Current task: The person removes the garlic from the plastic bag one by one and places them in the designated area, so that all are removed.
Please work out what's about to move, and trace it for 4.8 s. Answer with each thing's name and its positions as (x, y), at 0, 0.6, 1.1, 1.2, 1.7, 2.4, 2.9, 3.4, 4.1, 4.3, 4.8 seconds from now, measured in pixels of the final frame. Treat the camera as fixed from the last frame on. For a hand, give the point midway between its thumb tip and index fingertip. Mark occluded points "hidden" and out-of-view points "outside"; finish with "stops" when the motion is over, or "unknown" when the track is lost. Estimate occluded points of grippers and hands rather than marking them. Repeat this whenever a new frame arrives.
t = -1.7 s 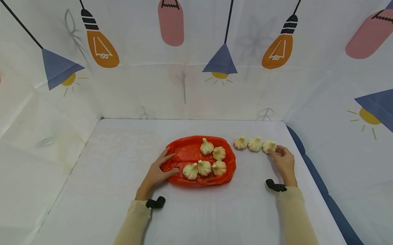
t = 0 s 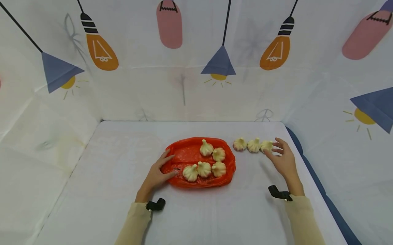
right hand: (273, 145) (238, 138) (215, 141) (213, 141) (205, 144) (204, 146) stops

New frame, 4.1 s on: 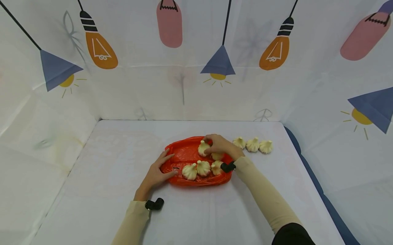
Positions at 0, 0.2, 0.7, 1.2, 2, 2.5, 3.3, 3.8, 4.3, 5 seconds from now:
garlic bulb: (204, 148) (204, 148) (204, 147) (207, 141) (230, 130) (245, 132) (263, 135) (274, 136) (284, 138) (282, 145)
right hand: (203, 148) (203, 147) (203, 146) (207, 141) (232, 130) (248, 132) (267, 134) (279, 135) (289, 138) (288, 145)

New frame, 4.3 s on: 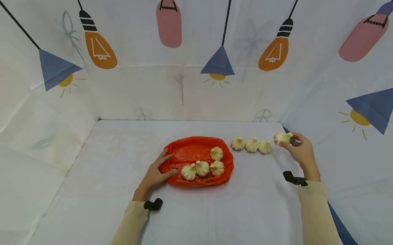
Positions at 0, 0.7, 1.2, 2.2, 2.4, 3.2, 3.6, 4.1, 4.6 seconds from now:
garlic bulb: (282, 139) (281, 146) (279, 148) stops
right hand: (288, 138) (287, 145) (285, 148) (287, 150) (286, 153) (259, 154) (241, 153) (221, 156) (205, 156)

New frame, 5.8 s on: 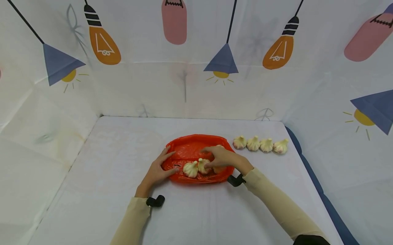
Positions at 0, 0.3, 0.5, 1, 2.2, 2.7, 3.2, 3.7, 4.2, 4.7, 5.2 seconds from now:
garlic bulb: (204, 166) (204, 166) (204, 166) (204, 166) (204, 163) (207, 156) (219, 145) (235, 142) (245, 145) (243, 154) (242, 155)
right hand: (202, 162) (203, 164) (203, 164) (203, 167) (205, 165) (208, 158) (221, 146) (239, 142) (249, 146) (248, 155) (245, 156)

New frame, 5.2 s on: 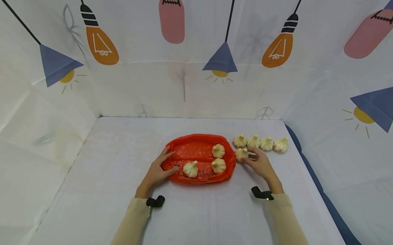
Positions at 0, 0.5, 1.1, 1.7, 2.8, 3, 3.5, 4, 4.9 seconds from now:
right hand: (245, 155) (246, 153) (243, 154) (241, 154) (243, 155) (245, 153) (240, 142) (207, 149) (189, 168)

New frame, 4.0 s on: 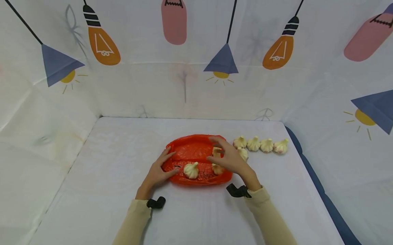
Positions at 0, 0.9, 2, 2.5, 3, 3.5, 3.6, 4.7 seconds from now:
garlic bulb: (191, 170) (191, 170) (182, 164) (182, 166) (181, 166) (186, 163) (186, 163) (196, 146)
right hand: (208, 150) (190, 168) (185, 162) (184, 166) (181, 168) (186, 166) (186, 167) (197, 149)

